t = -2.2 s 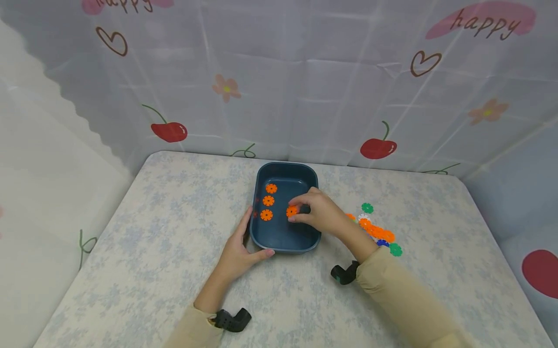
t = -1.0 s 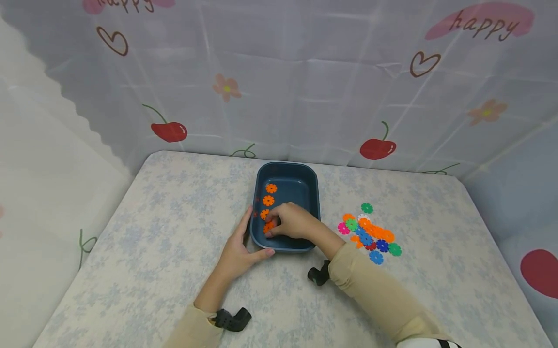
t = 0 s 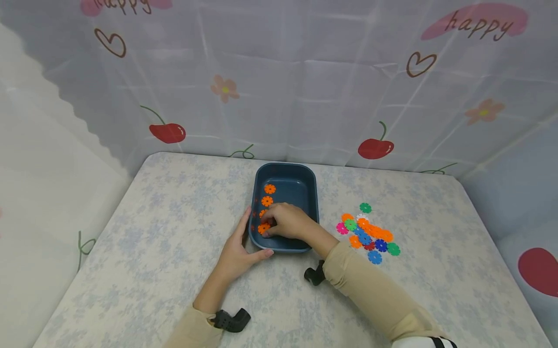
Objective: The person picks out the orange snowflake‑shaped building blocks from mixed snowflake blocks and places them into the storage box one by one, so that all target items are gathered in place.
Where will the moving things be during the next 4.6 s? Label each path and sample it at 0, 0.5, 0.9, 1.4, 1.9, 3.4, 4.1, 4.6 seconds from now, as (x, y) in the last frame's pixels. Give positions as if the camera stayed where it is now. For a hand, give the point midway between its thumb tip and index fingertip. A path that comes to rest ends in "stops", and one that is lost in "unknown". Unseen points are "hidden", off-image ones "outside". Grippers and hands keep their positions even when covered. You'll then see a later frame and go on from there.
right hand: (264, 230) (264, 230) (267, 226) (295, 211) (347, 213) (391, 227) stops

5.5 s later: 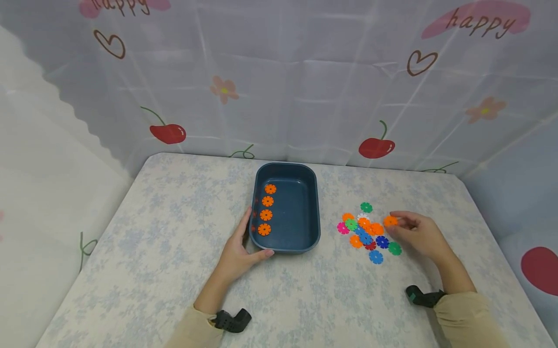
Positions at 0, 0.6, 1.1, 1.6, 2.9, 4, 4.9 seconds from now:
orange snowflake block: (391, 221) (362, 208) (331, 206) (305, 207) (281, 237) (278, 241) (278, 241)
right hand: (390, 221) (363, 209) (333, 208) (307, 209) (279, 238) (279, 244) (324, 207)

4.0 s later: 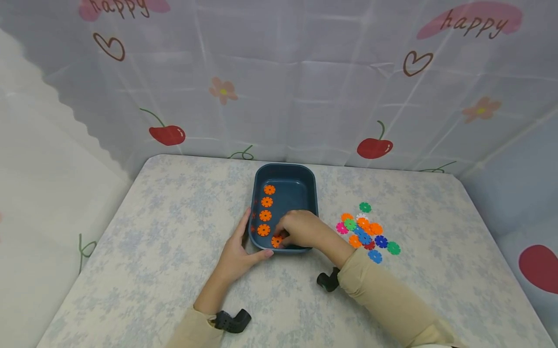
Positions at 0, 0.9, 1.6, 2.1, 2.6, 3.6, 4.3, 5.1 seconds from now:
orange snowflake block: (377, 229) (377, 229) (377, 229) (376, 228) (376, 228) (378, 227) (378, 227) (356, 197)
right hand: (279, 244) (322, 207) (377, 229) (380, 228) (380, 227) (379, 227) (380, 226) (357, 198)

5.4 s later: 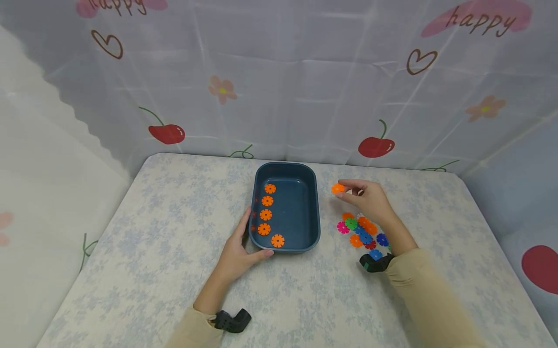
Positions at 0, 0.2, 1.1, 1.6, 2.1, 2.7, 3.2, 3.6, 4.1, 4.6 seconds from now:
orange snowflake block: (338, 189) (326, 185) (291, 183) (287, 187) stops
right hand: (339, 189) (327, 185) (291, 183) (286, 187) (289, 192) (293, 195) (290, 183) (321, 173) (372, 199) (378, 232)

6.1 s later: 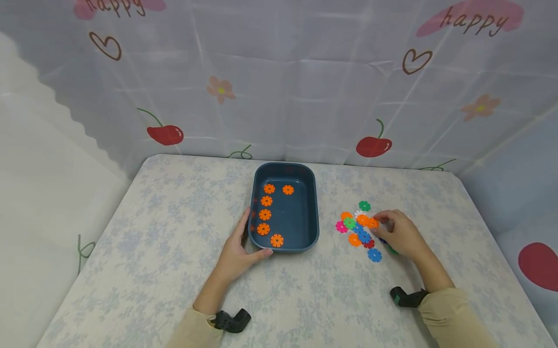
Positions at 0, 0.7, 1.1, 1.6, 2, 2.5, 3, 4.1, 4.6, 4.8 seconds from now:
orange snowflake block: (372, 223) (375, 221) (372, 205) (348, 192) (327, 190) (305, 191) (292, 196) (286, 201) stops
right hand: (375, 225) (377, 221) (374, 205) (350, 193) (329, 189) (307, 191) (292, 196) (287, 203) stops

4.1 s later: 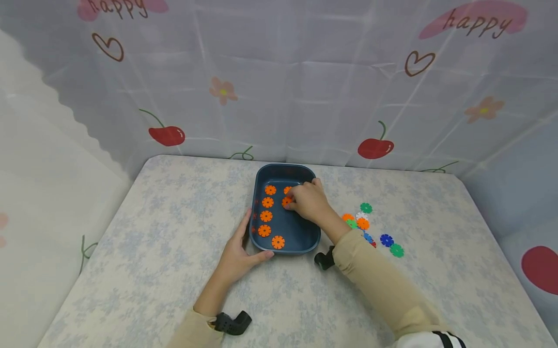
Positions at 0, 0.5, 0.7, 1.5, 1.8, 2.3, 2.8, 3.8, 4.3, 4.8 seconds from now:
right hand: (288, 205) (290, 206) (291, 207) (295, 189) (323, 185) (361, 211) (369, 225) (370, 222) stops

